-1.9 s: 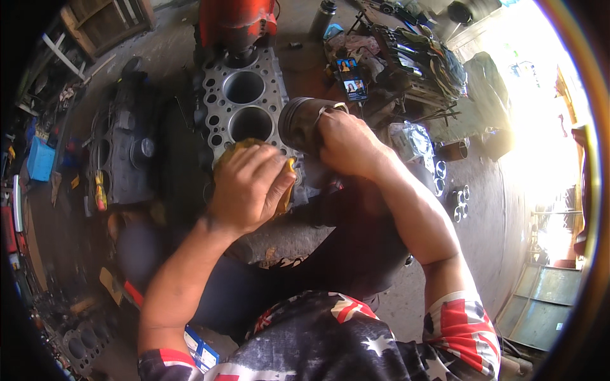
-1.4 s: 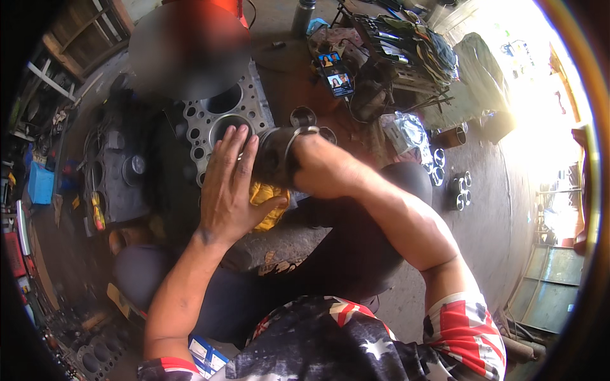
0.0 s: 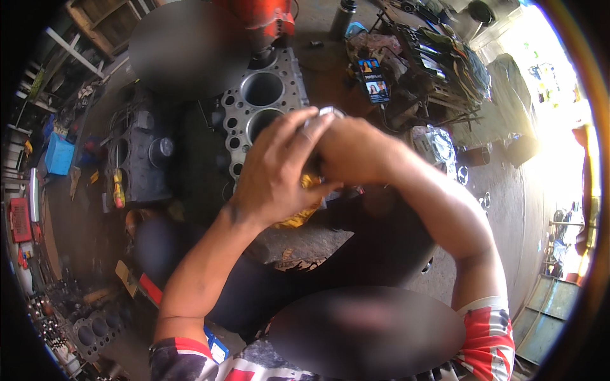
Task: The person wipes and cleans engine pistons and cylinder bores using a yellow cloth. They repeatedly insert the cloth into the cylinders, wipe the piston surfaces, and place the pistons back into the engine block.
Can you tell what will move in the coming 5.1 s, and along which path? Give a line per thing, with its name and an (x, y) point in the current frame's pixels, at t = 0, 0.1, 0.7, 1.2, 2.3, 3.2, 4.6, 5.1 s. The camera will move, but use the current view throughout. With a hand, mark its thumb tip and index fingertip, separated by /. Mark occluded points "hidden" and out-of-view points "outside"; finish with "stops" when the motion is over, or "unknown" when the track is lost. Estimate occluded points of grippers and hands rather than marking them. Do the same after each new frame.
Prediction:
metal piston: (315, 143) (292, 109) (261, 87) (264, 90) (261, 88) hidden hidden (271, 97)
left hand: (330, 178)/(330, 114) (306, 146)/(287, 97) (323, 181)/(309, 158) (325, 169)/(303, 135) (320, 172)/(299, 135) (320, 176)/(302, 145) (323, 174)/(302, 138) (322, 172)/(300, 134)
right hand: (318, 166)/(320, 154) (306, 122)/(310, 117) (272, 83)/(280, 86) (270, 98)/(279, 103) (272, 93)/(274, 97) (266, 115)/(268, 119) (275, 114)/(272, 112) (298, 95)/(295, 94)

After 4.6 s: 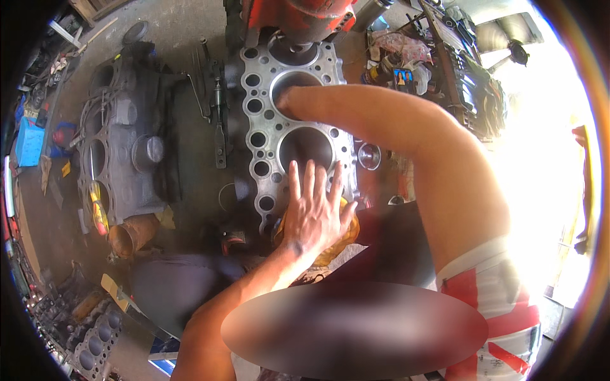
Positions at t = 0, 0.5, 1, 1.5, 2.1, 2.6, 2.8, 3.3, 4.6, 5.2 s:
metal piston: hidden (297, 99) (417, 139) (351, 165) (339, 154) (350, 160) stops
metal piston: hidden hidden hidden (398, 206) (398, 206) (398, 206) (398, 206) (398, 214) (444, 245) (452, 265)
left hand: (353, 203)/(335, 161) (351, 201)/(335, 157) (346, 193)/(333, 154) (333, 196)/(325, 161) (322, 191)/(315, 158) (312, 190)/(301, 151) (312, 191)/(305, 153) (291, 186)/(289, 151) (353, 194)/(343, 156) (458, 271)/(448, 240)
right hand: (289, 112)/(284, 107) (325, 99)/(319, 94) (427, 154)/(421, 146) (343, 178)/(340, 172) (328, 165)/(326, 156) (386, 232)/(386, 232) (387, 216)/(378, 222) (393, 227)/(388, 226) (450, 255)/(453, 242) (456, 274)/(478, 258)

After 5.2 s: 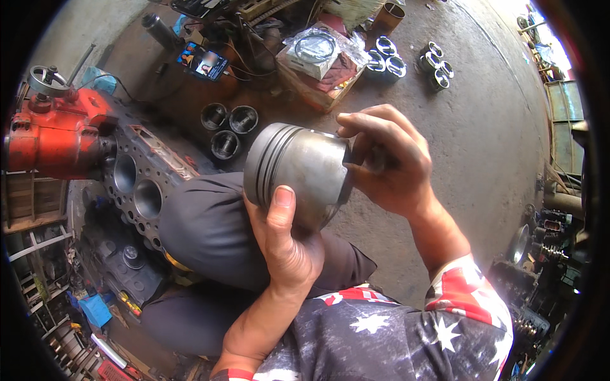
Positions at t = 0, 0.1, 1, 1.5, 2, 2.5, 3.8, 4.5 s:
metal piston: (297, 174) (291, 172) (302, 180) (306, 183) (320, 188) (394, 193) (135, 164) (138, 159)
left hand: (276, 188)/(267, 150) (279, 198)/(252, 151) (303, 199)/(229, 162) (315, 200)/(225, 164) (347, 221)/(237, 165) (375, 293)/(234, 198) (70, 204)/(73, 193) (113, 192)/(94, 180)
right hand: (334, 174)/(339, 122) (330, 181)/(334, 134) (345, 174)/(346, 184) (362, 184)/(352, 184) (384, 198)/(344, 174) (422, 191)/(403, 153) (135, 171)/(135, 165) (129, 164)/(131, 161)

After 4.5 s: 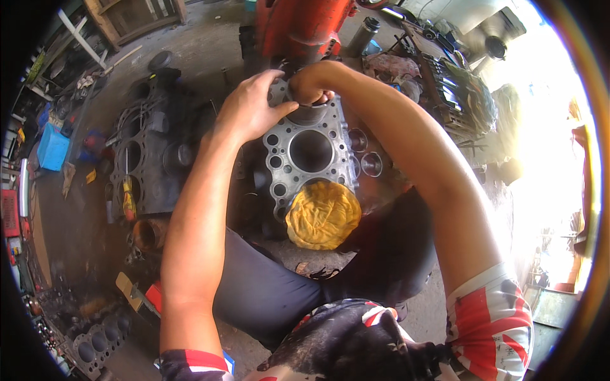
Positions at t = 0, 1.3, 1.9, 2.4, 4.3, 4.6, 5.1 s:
metal piston: (307, 107) hidden (305, 112) hidden (354, 103) (340, 116) (340, 124)
left hand: (292, 106)/(279, 72) (304, 134)/(298, 82) (316, 127)/(289, 73) (316, 123)/(297, 79) (278, 105)/(277, 89) stops
right hand: (307, 103)/(314, 105) (289, 129)/(294, 130) (309, 114)/(313, 114) (314, 122)/(309, 118) (357, 112)/(356, 112) (344, 126)/(340, 126) (346, 137)/(343, 134)

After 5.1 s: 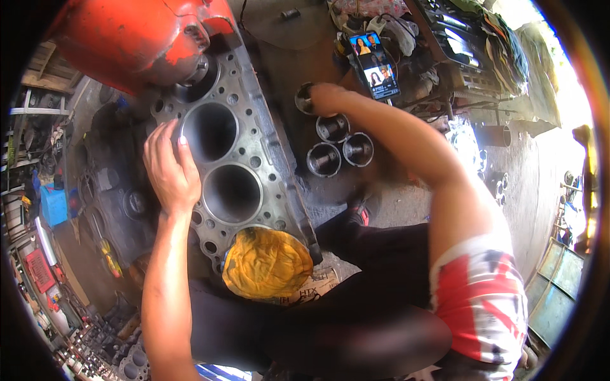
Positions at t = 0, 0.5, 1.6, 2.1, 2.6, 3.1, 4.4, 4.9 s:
metal piston: (357, 150) (357, 150) (383, 164) (383, 169) (379, 165) (365, 157) (381, 185) (376, 180)
left hand: (182, 137)/(174, 120) (181, 137)/(165, 120) (166, 135)/(152, 122) stops
right hand: (323, 112)/(319, 106) (369, 179)/(383, 169) (377, 183)/(370, 185) (379, 189)/(369, 191) (375, 185)/(371, 191) (374, 159)/(381, 164) (395, 198)/(396, 163) (388, 184)/(383, 179)

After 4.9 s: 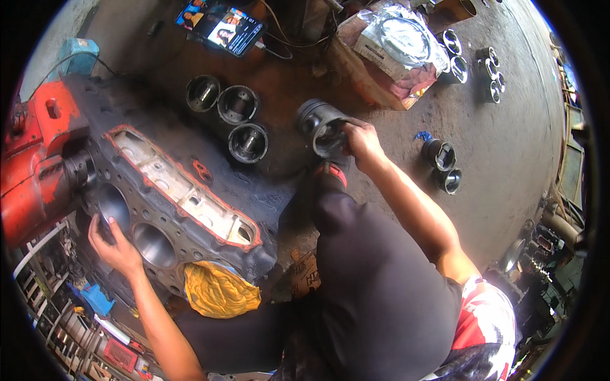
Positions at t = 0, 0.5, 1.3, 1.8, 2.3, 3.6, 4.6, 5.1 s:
yellow cloth: (220, 290) (220, 290) (224, 277) (191, 273) (129, 363) (189, 343) (180, 346) (194, 303)
metal piston: (324, 129) (358, 111) (358, 111) (358, 111) (358, 111) (358, 111) hidden hidden
metal piston: (439, 154) (439, 154) (434, 158) (492, 209) (183, 367) (234, 316) (195, 377) outside
left hand: (108, 219)/(96, 214) (106, 216)/(96, 212) (226, 290)/(204, 273) (186, 280)/(182, 266) (145, 370)/(104, 337) (199, 347)/(188, 325) (193, 355)/(173, 342) (163, 308)/(165, 274)
right hand: (342, 125)/(334, 121) (412, 144)/(416, 142) (439, 156)/(438, 159) (478, 192)/(480, 194) (235, 287)/(206, 293) (234, 313)/(228, 307) (232, 306)/(231, 332) (246, 324)/(240, 351)

